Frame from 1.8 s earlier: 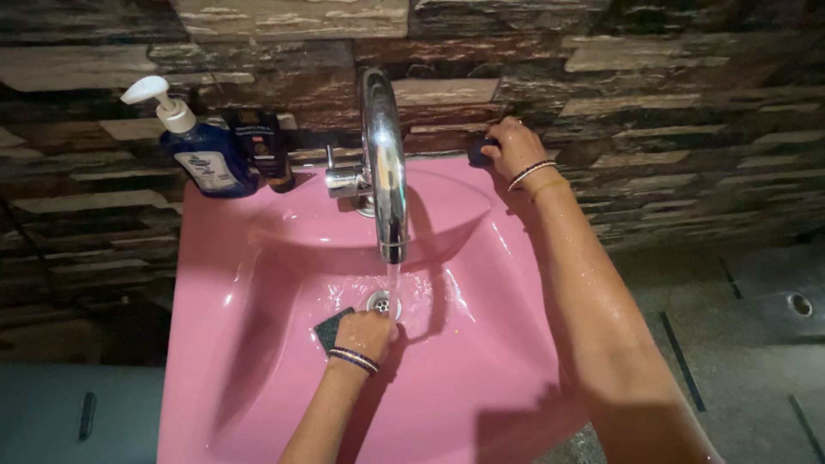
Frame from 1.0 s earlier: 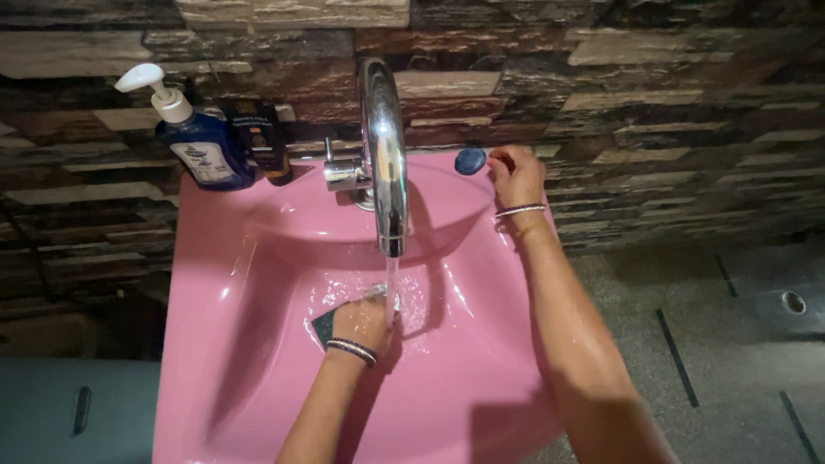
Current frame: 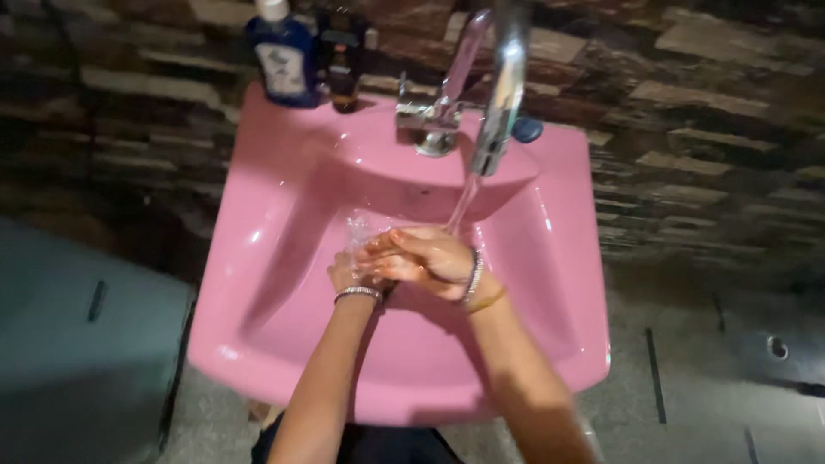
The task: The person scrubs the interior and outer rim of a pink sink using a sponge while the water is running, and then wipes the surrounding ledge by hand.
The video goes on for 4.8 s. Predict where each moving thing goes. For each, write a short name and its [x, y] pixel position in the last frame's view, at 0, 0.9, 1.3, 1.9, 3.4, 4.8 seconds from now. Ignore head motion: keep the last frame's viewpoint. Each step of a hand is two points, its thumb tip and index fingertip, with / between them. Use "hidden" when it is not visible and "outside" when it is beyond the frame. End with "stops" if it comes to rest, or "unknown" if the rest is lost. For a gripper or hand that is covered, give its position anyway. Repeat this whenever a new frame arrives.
dark green scouring sponge: hidden hidden [378, 258] [378, 258] [378, 258] [408, 273]
left hand: [385, 274]/[370, 266] [416, 255]/[407, 248] [309, 264]/[305, 263] [273, 284]/[224, 209] [281, 274]/[225, 202] [280, 274]/[225, 210]
right hand: [409, 230]/[391, 237] [428, 220]/[411, 232] [374, 207]/[391, 208] [400, 216]/[399, 166] [415, 219]/[412, 227] [424, 293]/[419, 283]

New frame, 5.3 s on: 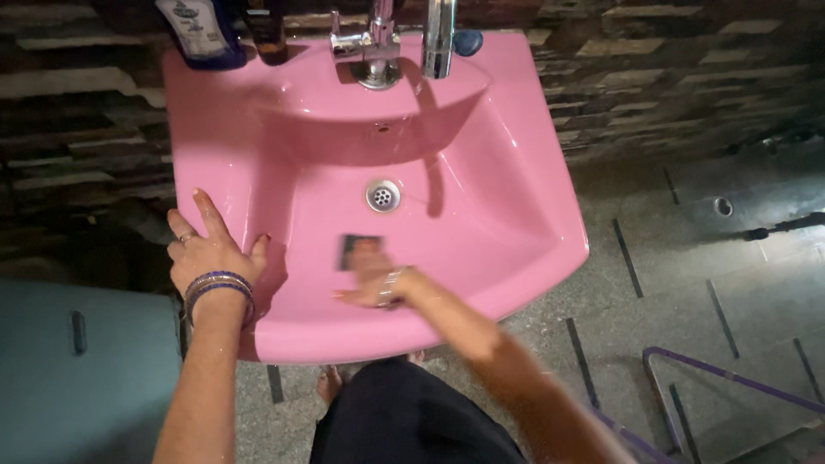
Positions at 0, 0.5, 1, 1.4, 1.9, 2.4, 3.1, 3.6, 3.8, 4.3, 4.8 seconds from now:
dark green scouring sponge: [360, 253] [483, 222] [405, 232] [406, 222] [414, 194] [411, 182] [406, 195] [413, 180] [409, 181] [382, 212] [367, 196]
left hand: [266, 243]/[192, 190] [268, 241]/[194, 187] [267, 240]/[192, 187] [268, 242]/[193, 188] [266, 245]/[186, 191] [265, 241]/[176, 188] stops
right hand: [336, 298]/[357, 248] [449, 261]/[473, 223] [417, 248]/[407, 234] [413, 237]/[412, 228] [425, 217]/[410, 189] [418, 214]/[400, 194] [411, 210]/[399, 198] [408, 207]/[398, 195] [404, 207]/[396, 197] [386, 232]/[373, 225] [387, 233]/[361, 209]

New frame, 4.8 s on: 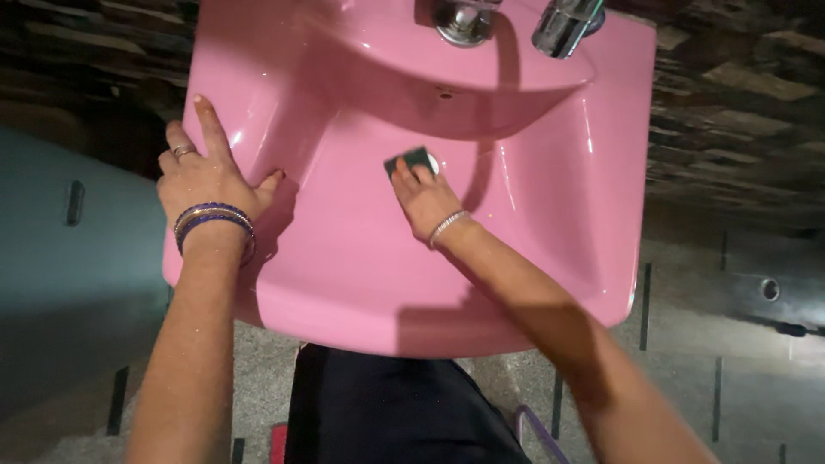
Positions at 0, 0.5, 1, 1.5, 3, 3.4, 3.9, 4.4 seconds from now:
dark green scouring sponge: [407, 165] [407, 156] [408, 155] [411, 152] [410, 161] [415, 189] [430, 188] [445, 183]
right hand: [417, 214]/[397, 179] [411, 208]/[397, 173] [406, 204]/[397, 169] [411, 203]/[400, 165] [407, 211]/[394, 174] [422, 234]/[405, 205] [427, 229]/[423, 194] [434, 220]/[427, 178]

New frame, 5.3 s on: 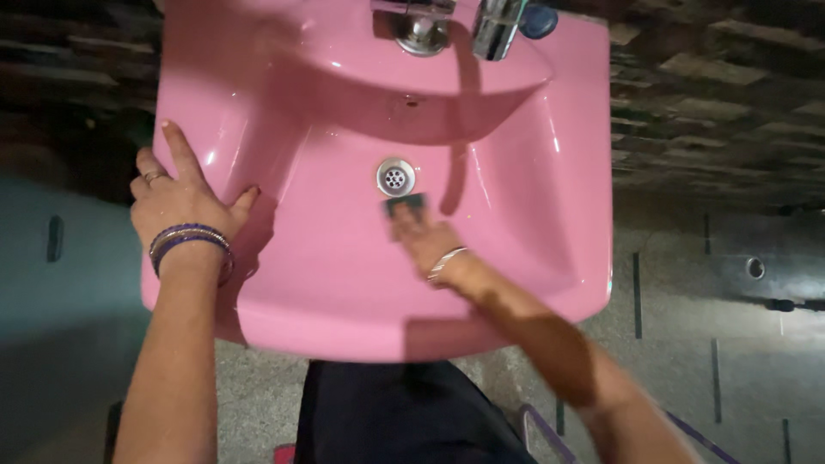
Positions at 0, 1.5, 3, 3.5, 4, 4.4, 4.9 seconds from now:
dark green scouring sponge: [405, 206] [426, 190] [417, 206] [446, 228] [480, 254] [337, 280] [381, 279]
right hand: [419, 247]/[393, 218] [401, 239]/[424, 192] [420, 249]/[415, 229] [338, 276]/[348, 274] [442, 279]/[461, 269] [333, 308]/[329, 281] [362, 301]/[368, 287]

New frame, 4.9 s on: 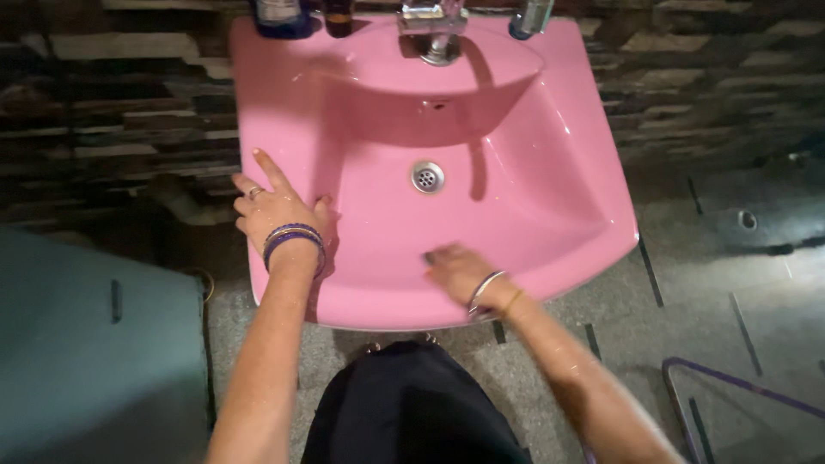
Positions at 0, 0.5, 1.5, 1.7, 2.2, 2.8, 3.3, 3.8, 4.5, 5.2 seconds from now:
dark green scouring sponge: [436, 259] [310, 258] [316, 144] [318, 124] [287, 109] [281, 182] [275, 188] [262, 112] [277, 91] [270, 90]
left hand: [329, 201]/[248, 151] [167, 218]/[240, 185] [262, 221]/[243, 189] [267, 224]/[243, 188] [256, 231]/[227, 189] [253, 245]/[232, 188] [304, 203]/[268, 160] [318, 141]/[274, 95] [342, 122]/[291, 75] [336, 130]/[279, 73]
right hand: [424, 280]/[424, 270] [281, 299]/[289, 246] [282, 173]/[311, 120] [283, 150]/[310, 97] [277, 141]/[263, 115] [275, 215]/[275, 188] [308, 203]/[291, 177] [385, 273]/[391, 246] [431, 262]/[443, 248] [426, 262]/[439, 252]

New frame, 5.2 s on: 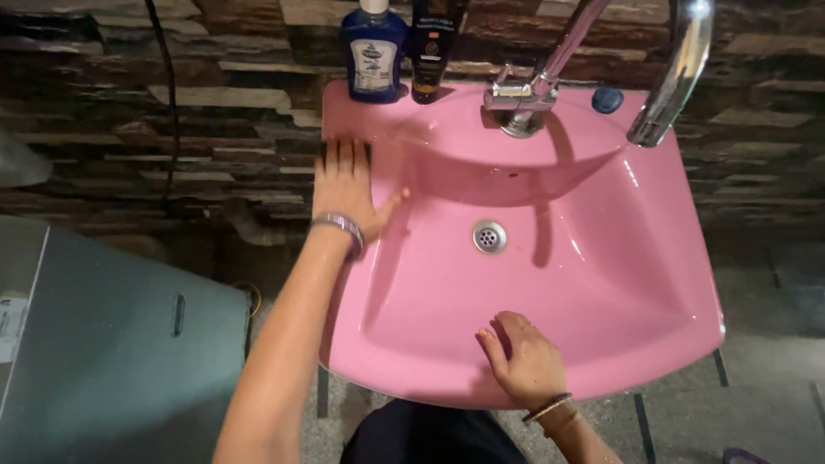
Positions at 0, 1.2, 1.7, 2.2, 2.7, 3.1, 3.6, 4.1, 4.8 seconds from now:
dark green scouring sponge: [346, 155] [364, 159] [374, 192] [376, 176] [350, 251] [348, 164] [364, 234] [353, 213] [357, 261]
left hand: [402, 194]/[355, 139] [420, 202]/[377, 140] [422, 243]/[397, 181] [411, 219]/[398, 171] [369, 286]/[364, 242] [381, 189]/[362, 147] [407, 282]/[379, 223] [379, 242]/[369, 199] [389, 300]/[375, 253]

